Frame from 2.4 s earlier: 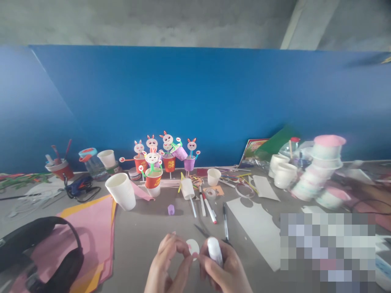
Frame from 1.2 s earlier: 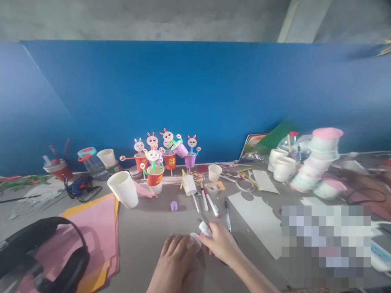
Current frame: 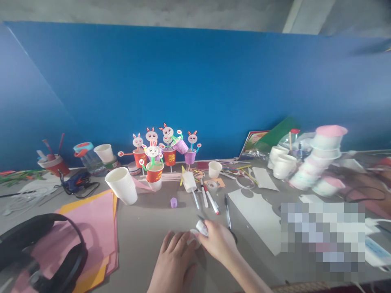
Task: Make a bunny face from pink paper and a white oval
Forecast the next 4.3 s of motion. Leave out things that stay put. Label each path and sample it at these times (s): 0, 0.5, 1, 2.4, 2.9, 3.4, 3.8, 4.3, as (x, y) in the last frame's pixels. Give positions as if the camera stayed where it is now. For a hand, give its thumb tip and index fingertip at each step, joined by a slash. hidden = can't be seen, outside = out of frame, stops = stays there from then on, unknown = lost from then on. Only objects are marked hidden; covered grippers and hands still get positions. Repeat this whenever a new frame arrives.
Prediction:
glue stick: (202, 228) (201, 228) (201, 228) (213, 242) (212, 243) (206, 248) (205, 246) (222, 242)
left hand: (186, 264)/(199, 244) (199, 265)/(198, 240) (201, 266)/(198, 240) (201, 264)/(199, 238) (191, 258)/(193, 231) (187, 253)/(193, 238) (188, 254)/(196, 237) (183, 252)/(193, 240)
right hand: (201, 233)/(203, 235) (203, 233)/(203, 235) (204, 233)/(204, 236) (215, 246)/(201, 235) (217, 248)/(204, 240) (215, 253)/(198, 242) (214, 253)/(199, 243) (211, 241)/(211, 237)

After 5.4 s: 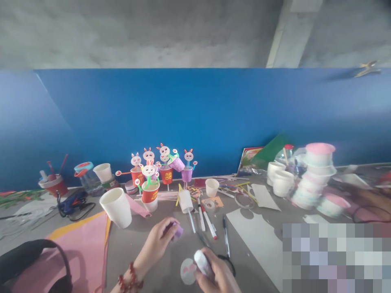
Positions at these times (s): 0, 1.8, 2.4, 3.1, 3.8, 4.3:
glue stick: (203, 264) (181, 284) (161, 217) (164, 218) stops
purple glue cap: (178, 230) (172, 269) (162, 211) stops
black gel pen: (226, 236) (226, 236) (226, 232) (225, 241) (202, 247) (202, 248)
left hand: (179, 224)/(182, 228) (177, 280)/(184, 266) (168, 216)/(165, 212) outside/(191, 281) outside/(193, 283) outside/(192, 282)
right hand: (195, 271)/(201, 272) (173, 291)/(168, 274) (227, 232)/(225, 221) (212, 237)/(213, 246) (193, 256)/(194, 257) (193, 258)/(194, 260)

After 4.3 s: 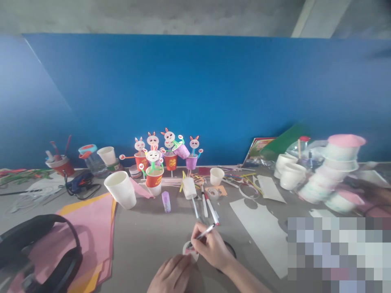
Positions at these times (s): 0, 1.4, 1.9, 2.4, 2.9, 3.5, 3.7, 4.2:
black gel pen: (204, 234) (203, 234) (204, 234) (205, 232) (205, 234) (213, 234) (211, 235) (209, 236)
right hand: (195, 242)/(196, 244) (194, 242)/(195, 243) (195, 242)/(197, 243) (196, 240)/(198, 242) (196, 240)/(198, 243) (202, 239)/(204, 242) stops

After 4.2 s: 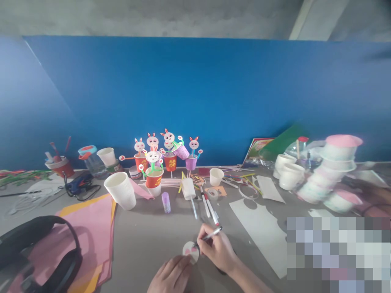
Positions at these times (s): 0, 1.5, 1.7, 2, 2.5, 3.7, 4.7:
black gel pen: (209, 236) (216, 231) (221, 226) (232, 227) (234, 232) hidden (234, 226)
white marker: (206, 204) (206, 204) (206, 204) (206, 204) (206, 204) (207, 198) (274, 229)
marker cap: (202, 190) (202, 190) (202, 190) (202, 190) (202, 190) (202, 189) (168, 237)
left hand: (196, 292)/(192, 266) (191, 286)/(191, 267) (185, 277)/(190, 265) unknown
right hand: (200, 241)/(202, 244) (204, 230)/(208, 239) (207, 220)/(203, 222) (230, 224)/(217, 217) (230, 225)/(221, 220) (214, 204)/(213, 207) (246, 214)/(248, 226)

